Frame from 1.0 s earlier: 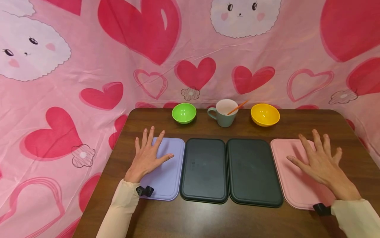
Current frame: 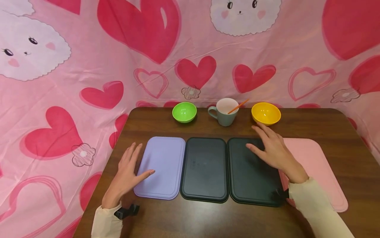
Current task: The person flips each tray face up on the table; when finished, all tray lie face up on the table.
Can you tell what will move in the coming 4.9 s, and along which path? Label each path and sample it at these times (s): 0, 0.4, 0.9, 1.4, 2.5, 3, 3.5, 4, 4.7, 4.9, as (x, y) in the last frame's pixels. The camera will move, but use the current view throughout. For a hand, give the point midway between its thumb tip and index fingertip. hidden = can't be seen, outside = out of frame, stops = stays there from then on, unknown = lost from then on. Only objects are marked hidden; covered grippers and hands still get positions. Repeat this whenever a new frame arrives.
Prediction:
left hand: (146, 159) (140, 167) (139, 176) (143, 182) (146, 187) (144, 186) (142, 183) (143, 184) (145, 185) (145, 186)
right hand: (252, 137) (229, 137) (208, 140) unknown

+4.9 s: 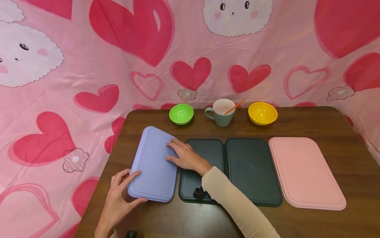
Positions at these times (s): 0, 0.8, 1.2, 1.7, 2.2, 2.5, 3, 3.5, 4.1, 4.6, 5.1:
lavender plastic tray: (154, 165) (157, 164) (160, 164) (163, 161) (167, 163) (169, 162) (166, 165) (164, 165) (159, 166) (155, 168) (152, 168)
left hand: (142, 189) (147, 189) (154, 191) (163, 191) (173, 197) (176, 197) (151, 176) (145, 175) (138, 174) (132, 173) (129, 173)
right hand: (165, 153) (157, 151) (158, 150) (160, 152) (166, 157) (171, 158) (173, 158) (172, 160) (172, 159) (169, 167) (167, 169)

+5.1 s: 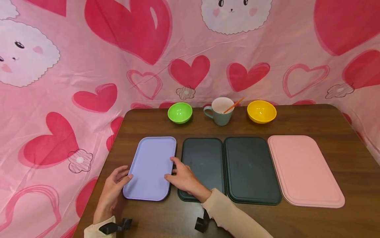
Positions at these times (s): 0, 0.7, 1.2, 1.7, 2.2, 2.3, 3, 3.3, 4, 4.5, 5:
dark green plastic tray: (202, 169) (202, 169) (202, 169) (202, 169) (202, 169) (202, 169) (202, 169) (202, 169) (199, 170) (198, 171) (195, 171)
left hand: (128, 173) (125, 171) (124, 171) (130, 169) (161, 177) (166, 179) (181, 188) (185, 191) (189, 192) (188, 192) (184, 189)
right hand: (166, 169) (164, 169) (162, 168) (169, 162) (186, 150) (189, 148) (208, 140) (211, 142) (211, 145) (210, 146) (208, 144)

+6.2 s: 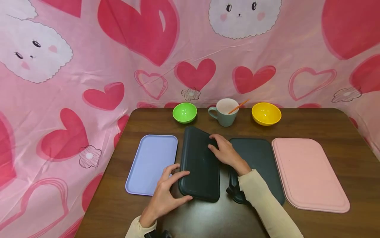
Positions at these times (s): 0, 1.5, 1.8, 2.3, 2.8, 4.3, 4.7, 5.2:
dark green plastic tray: (201, 165) (210, 165) (213, 165) (214, 164) (215, 163) (211, 166) (207, 166) (202, 166)
left hand: (191, 188) (213, 195) (219, 197) (228, 200) (232, 201) (194, 195) (191, 195) (186, 195)
right hand: (209, 142) (214, 145) (217, 146) (220, 153) (230, 156) (231, 161) (227, 161) (221, 162)

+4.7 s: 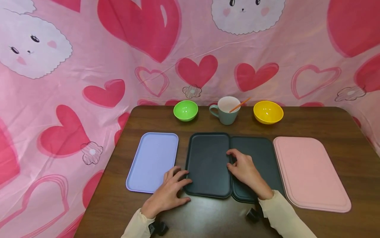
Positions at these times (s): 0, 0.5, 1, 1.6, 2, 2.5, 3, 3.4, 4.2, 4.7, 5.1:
dark green plastic tray: (208, 165) (203, 165) (200, 164) stops
dark green plastic tray: (261, 166) (261, 166) (261, 166) (261, 166) (261, 166) (261, 166) (261, 166) (261, 166) (261, 166) (260, 182) (260, 182)
left hand: (191, 194) (186, 193) (184, 193) (181, 192) (185, 191) (206, 188) (229, 191) (235, 191) (243, 193) (244, 191) (244, 188)
right hand: (229, 160) (222, 160) (219, 160) (216, 162) (217, 159) (235, 149) (249, 143) (259, 141) (263, 142) stops

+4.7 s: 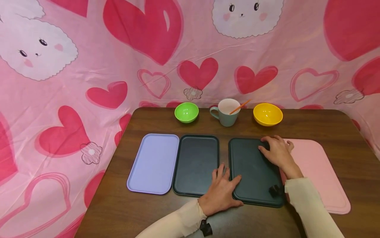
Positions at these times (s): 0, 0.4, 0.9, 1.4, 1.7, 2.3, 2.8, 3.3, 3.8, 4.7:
dark green plastic tray: (255, 172) (255, 171) (256, 167) (257, 167) (258, 167) (262, 167) (261, 164) (267, 160) (270, 160) (275, 163)
left hand: (244, 192) (244, 188) (243, 182) (249, 187) (251, 187) (258, 188) (265, 189) (275, 194) (285, 200) (265, 191)
right hand: (261, 145) (261, 144) (262, 142) (263, 142) (261, 145) (259, 152) (262, 154) (265, 160) (270, 164) (288, 168)

